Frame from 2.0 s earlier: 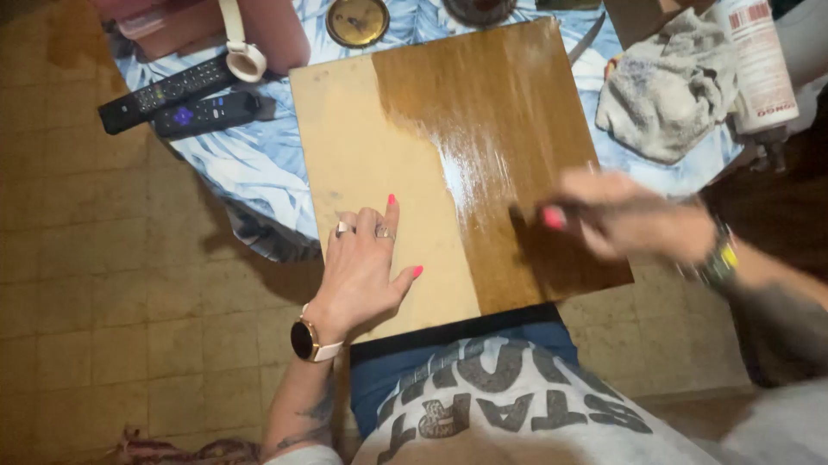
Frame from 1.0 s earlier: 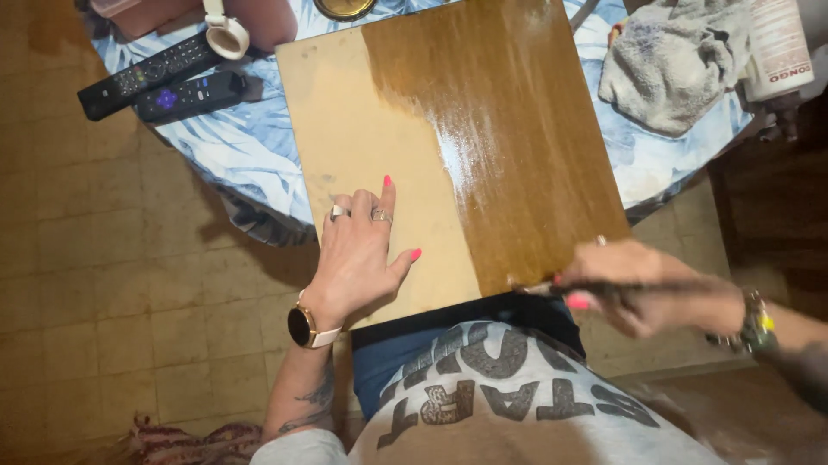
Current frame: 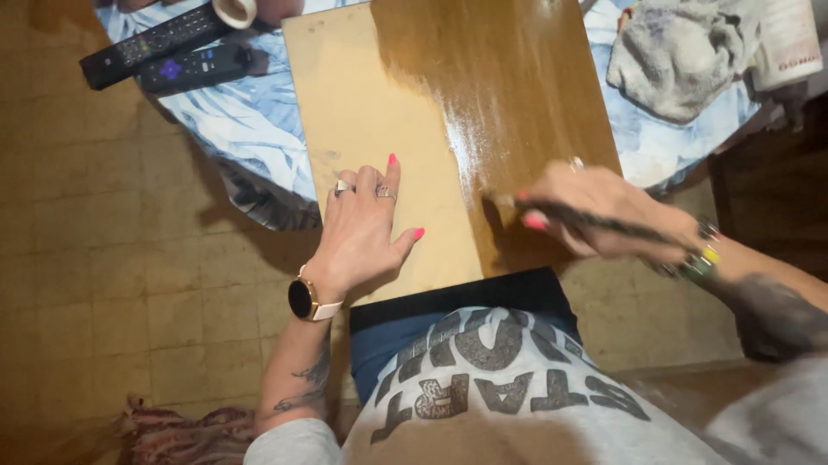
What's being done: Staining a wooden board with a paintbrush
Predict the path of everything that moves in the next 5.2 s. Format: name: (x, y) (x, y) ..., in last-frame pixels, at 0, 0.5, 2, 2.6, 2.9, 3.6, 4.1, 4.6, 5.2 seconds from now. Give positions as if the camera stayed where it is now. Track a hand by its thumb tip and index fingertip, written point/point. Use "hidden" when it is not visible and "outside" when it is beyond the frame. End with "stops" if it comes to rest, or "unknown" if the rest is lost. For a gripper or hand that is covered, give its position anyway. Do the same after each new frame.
long dark-handled paintbrush: (598, 222) (608, 282) (613, 257) outside (625, 244) (604, 122) (647, 82) (695, 306) (636, 327)
left hand: (420, 236)/(393, 160) (419, 236)/(390, 161) (420, 228)/(390, 153) (419, 229)/(389, 154) (420, 227)/(392, 153) (435, 246)/(425, 202) (417, 247)/(441, 218) (455, 253)/(442, 251) (435, 272)/(430, 239)
right hand: (536, 221)/(524, 208) (540, 265)/(529, 246) (536, 242)/(561, 259) (489, 15)/(493, 21) (553, 241)/(573, 253) (551, 133)/(536, 142) (574, 116)/(570, 129) (613, 296)/(605, 284) (566, 305)/(559, 281)

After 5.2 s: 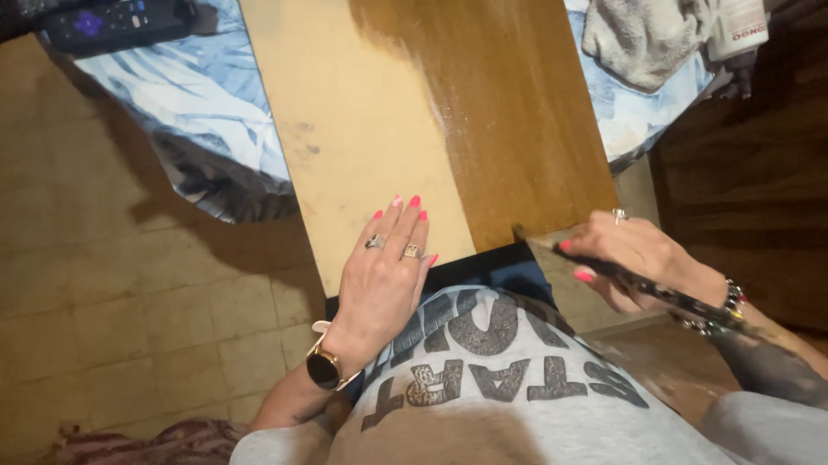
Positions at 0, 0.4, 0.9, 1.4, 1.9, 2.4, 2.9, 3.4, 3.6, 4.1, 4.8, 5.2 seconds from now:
long dark-handled paintbrush: (653, 289) (655, 293) (614, 307) (566, 110) (584, 296) (569, 329) (583, 264) (573, 341) (583, 332) (578, 333) (597, 341) (586, 345)
left hand: (434, 252)/(426, 216) (434, 257)/(423, 217) (433, 257)/(423, 218) (431, 260)/(422, 218) (453, 300)/(422, 217) (446, 306)/(417, 219) (437, 296)/(413, 217) (432, 298)/(410, 221) (440, 302)/(410, 221) (471, 291)/(417, 220) (477, 280)/(416, 221) (471, 278)/(416, 219)
right hand: (581, 273)/(568, 251) (576, 288)/(563, 269) (531, 275)/(527, 267) (493, 149)/(484, 142) (516, 270)/(505, 248) (505, 304)/(502, 283) (519, 259)/(525, 242) (500, 296)/(504, 283) (508, 292)/(512, 275) (499, 285)/(506, 272) (519, 289)/(523, 283) (519, 304)/(524, 294)

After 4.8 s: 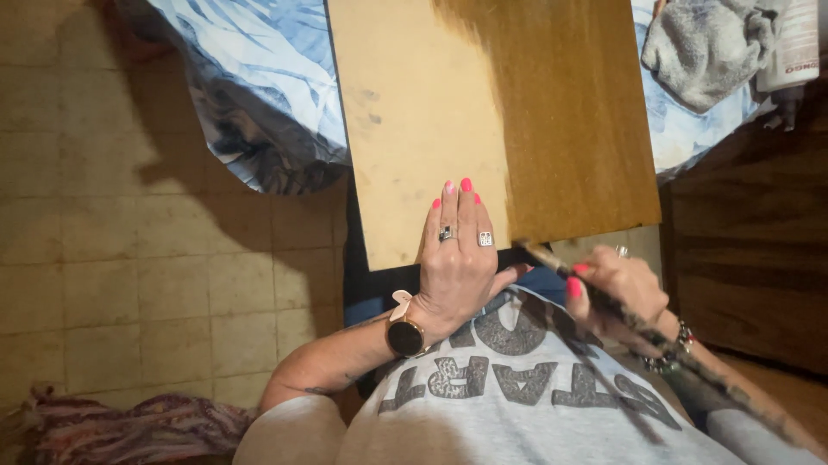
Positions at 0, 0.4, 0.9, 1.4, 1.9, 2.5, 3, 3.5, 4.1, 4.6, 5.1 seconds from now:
long dark-handled paintbrush: (653, 338) (638, 342) (663, 322) (624, 185) (625, 308) (649, 328) (620, 270) (654, 320) (688, 288) (697, 255) outside
left hand: (523, 270)/(476, 201) (515, 268)/(476, 200) (524, 268)/(472, 197) (522, 272)/(474, 195) (510, 273)/(475, 194) (512, 271)/(473, 195) (514, 271)/(473, 195) (516, 269)/(476, 197) (516, 269)/(476, 196) (517, 269)/(477, 194) (543, 274)/(491, 190)
right hand: (573, 281)/(576, 275) (570, 297)/(575, 288) (598, 274)/(607, 271) (565, 208)/(579, 209) (550, 264)/(565, 261) (558, 278)/(568, 272) (556, 233)/(571, 225) (568, 277)/(597, 272) (613, 254)/(613, 260) (625, 230)/(627, 219) outside

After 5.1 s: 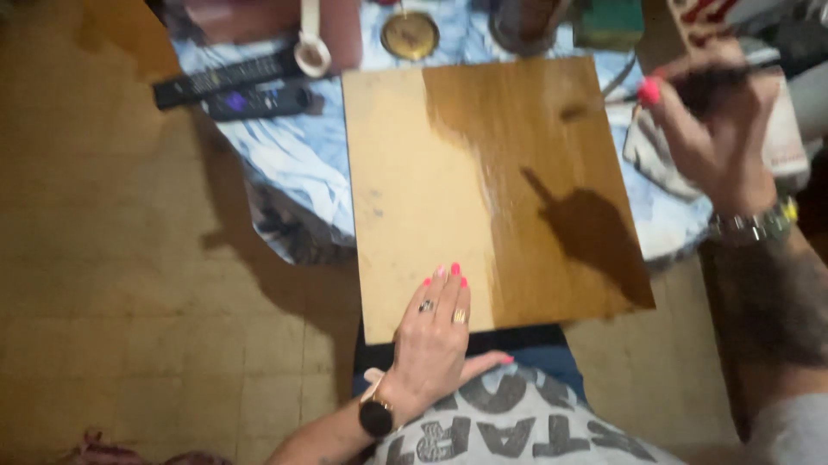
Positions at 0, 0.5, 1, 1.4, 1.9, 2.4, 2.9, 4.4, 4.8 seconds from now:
long dark-handled paintbrush: (686, 84) outside outside outside outside outside outside (507, 111) (494, 77)
right hand: (649, 75)/(661, 80) outside outside outside outside outside outside (477, 137)/(484, 134) (459, 104)/(473, 108)

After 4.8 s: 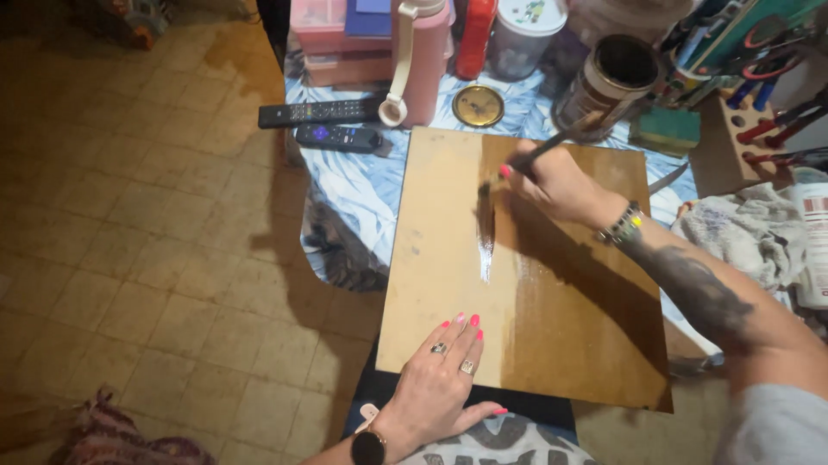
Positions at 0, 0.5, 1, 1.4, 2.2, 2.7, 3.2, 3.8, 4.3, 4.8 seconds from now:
long dark-handled paintbrush: (541, 151) (546, 237) (535, 90) (554, 261) (569, 267) (554, 183) (569, 170) (564, 236) (572, 362) (566, 215)
right hand: (505, 169)/(518, 174) (513, 261)/(512, 261) (506, 106)/(512, 112) (518, 279)/(517, 276) (531, 288)/(530, 285) (522, 198)/(533, 196) (531, 189)/(542, 204) (533, 259)/(538, 261) (527, 331)/(539, 324) (541, 212)/(550, 218)

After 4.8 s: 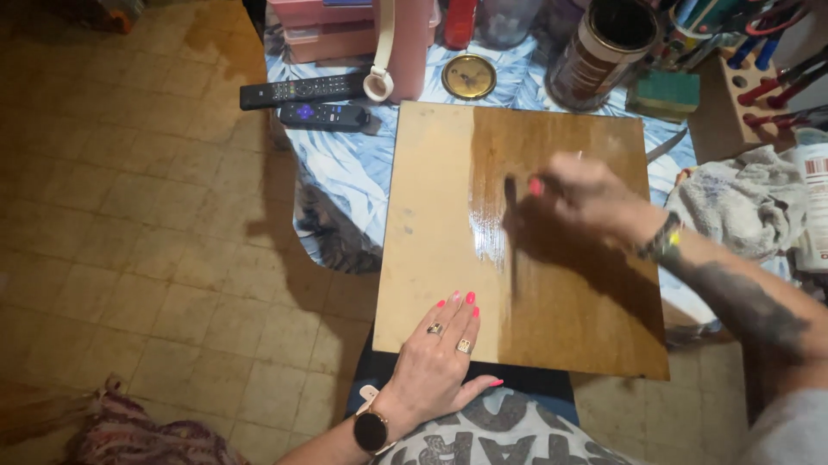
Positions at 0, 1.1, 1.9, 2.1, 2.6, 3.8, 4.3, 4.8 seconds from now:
long dark-handled paintbrush: (563, 189) (578, 233) (592, 152) (576, 239) (599, 67) (568, 223) (544, 69) (554, 237)
right hand: (537, 186)/(546, 192) (541, 254)/(547, 257) (547, 174)/(552, 184) (538, 236)/(541, 236) (549, 95)/(559, 110) (525, 231)/(529, 227) (503, 92)/(516, 104) (507, 259)/(511, 258)

